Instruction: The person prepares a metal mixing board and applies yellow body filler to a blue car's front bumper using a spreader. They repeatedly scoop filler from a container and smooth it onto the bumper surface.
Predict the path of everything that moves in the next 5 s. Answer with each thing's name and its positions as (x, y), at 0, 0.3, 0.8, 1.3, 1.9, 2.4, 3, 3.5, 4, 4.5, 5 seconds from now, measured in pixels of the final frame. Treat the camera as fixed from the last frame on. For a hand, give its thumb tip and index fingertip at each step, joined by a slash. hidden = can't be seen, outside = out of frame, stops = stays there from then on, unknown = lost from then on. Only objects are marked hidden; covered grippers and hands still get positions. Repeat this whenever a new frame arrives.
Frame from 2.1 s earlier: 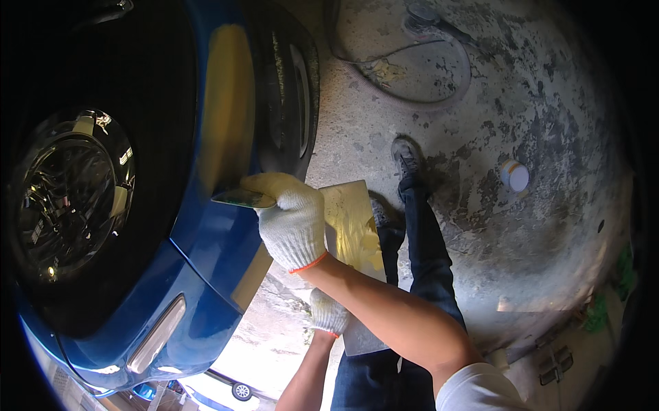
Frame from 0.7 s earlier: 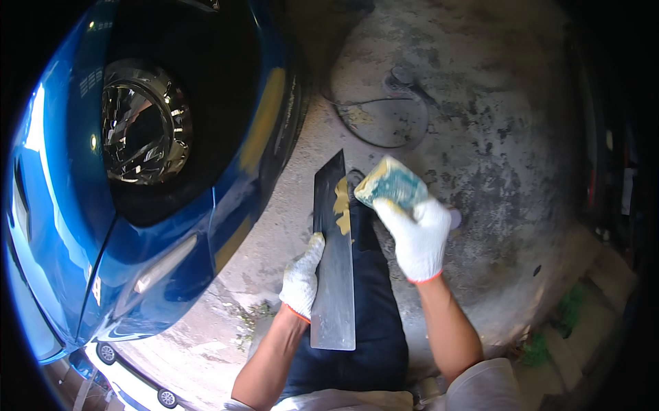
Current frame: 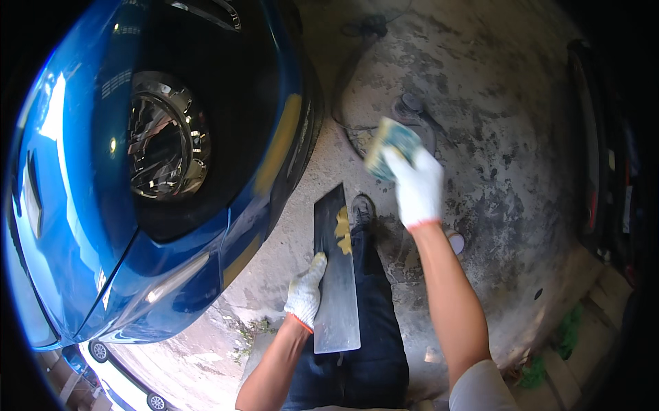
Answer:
rectangular metal mixing board: (336, 269) (332, 288) (333, 313) (372, 253) hidden hidden hidden hidden hidden hidden hidden
green filler spreader: (392, 149) (313, 91) (278, 212) (504, 242) hidden hidden hidden hidden hidden hidden hidden
left hand: (322, 259)/(330, 264) (320, 279)/(326, 282) (324, 289)/(318, 288) (360, 237)/(364, 251) unknown
right hand: (383, 153)/(386, 141) (312, 98)/(313, 87) (280, 215)/(281, 198) (509, 236)/(508, 215) unknown

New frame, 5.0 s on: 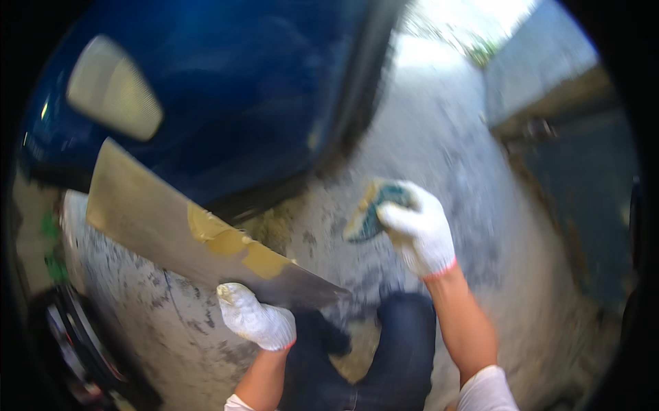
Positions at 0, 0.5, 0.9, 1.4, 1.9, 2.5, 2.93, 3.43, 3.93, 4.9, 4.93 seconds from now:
rectangular metal mixing board: (196, 238) (216, 218) (224, 218) (221, 214) (208, 211) (221, 198) (228, 192) (231, 198) (230, 201) (238, 209) (239, 209)
green filler spreader: (377, 211) (330, 215) (333, 210) (357, 119) (329, 91) (325, 93) (311, 123) (314, 151) (317, 104) (324, 93) (319, 94)
left hand: (226, 286)/(236, 273) (247, 255)/(258, 243) (262, 258)/(255, 237) (249, 252)/(252, 238) (242, 252)/(241, 236) (256, 245)/(257, 231) (261, 239)/(263, 228) (260, 242)/(260, 231) (261, 245)/(265, 235) stops
right hand: (386, 215)/(377, 194) (336, 217)/(323, 204) (347, 238)/(327, 241) (353, 119)/(359, 93) (339, 96)/(326, 88) (337, 96)/(320, 91) (329, 123)/(309, 123) (327, 148)/(316, 146) (331, 105)/(311, 101) (343, 100)/(330, 90) (340, 98)/(326, 90)

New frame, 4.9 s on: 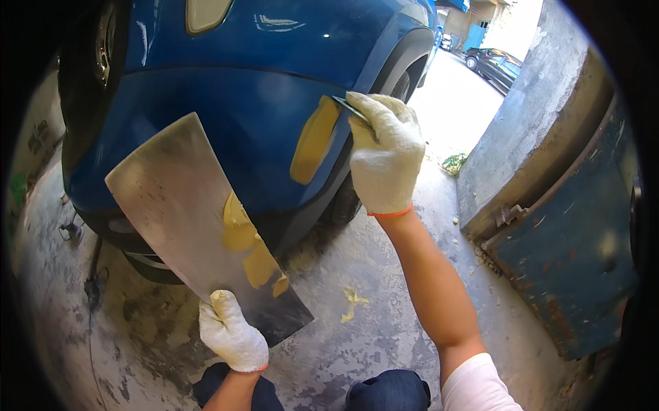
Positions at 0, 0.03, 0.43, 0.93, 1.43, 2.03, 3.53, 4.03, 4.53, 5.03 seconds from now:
rectangular metal mixing board: (204, 231) (205, 232) (207, 233) (207, 240) (208, 241) (207, 233) (203, 237) (206, 243) (185, 248) (166, 259)
green filler spreader: (349, 107) (346, 105) (306, 185) (368, 139) (332, 116) (319, 138) (300, 180) (292, 198) (345, 110) (309, 238)
left hand: (214, 289)/(225, 289) (215, 289)/(225, 289) (216, 291)/(224, 288) (216, 292)/(222, 290) (217, 295)/(220, 288) (218, 296)/(219, 285) (210, 298)/(213, 286) (209, 298)/(217, 291) (185, 300)/(196, 290) (171, 306)/(190, 308)
right hand: (363, 119)/(356, 102) (361, 116)/(354, 100) (317, 185)/(309, 177) (360, 142)/(362, 122) (343, 118)/(338, 103) (336, 133)/(324, 123) (313, 177)/(308, 167) (305, 200)/(299, 189) (358, 120)/(354, 102) (303, 241)/(304, 211)

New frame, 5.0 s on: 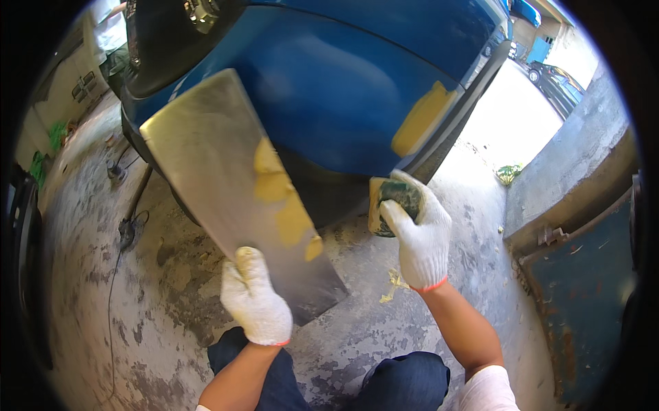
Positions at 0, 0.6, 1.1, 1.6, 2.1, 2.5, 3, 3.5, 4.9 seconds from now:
rectangular metal mixing board: (244, 200) (316, 193) (242, 199) (221, 208) (227, 210) (234, 207) (241, 203) (253, 201) (237, 204)
green filler spreader: (394, 206) (345, 209) (426, 188) (357, 142) (340, 130) (338, 130) (338, 131) (364, 141) (382, 184)
left hand: (241, 249)/(257, 255) (319, 261)/(310, 267) (240, 225)/(263, 237) (208, 236)/(222, 230) (218, 229)/(232, 229) (229, 230)/(237, 227) (242, 232)/(246, 232) (255, 233)/(254, 235) (246, 247)/(257, 239)
right hand: (389, 207)/(394, 180) (364, 225)/(352, 206) (435, 170)/(425, 153) (365, 168)/(340, 162) (353, 163)/(326, 157) (350, 163)/(324, 158) (344, 167)/(320, 161) (374, 184)/(350, 178) (389, 203)/(371, 194)

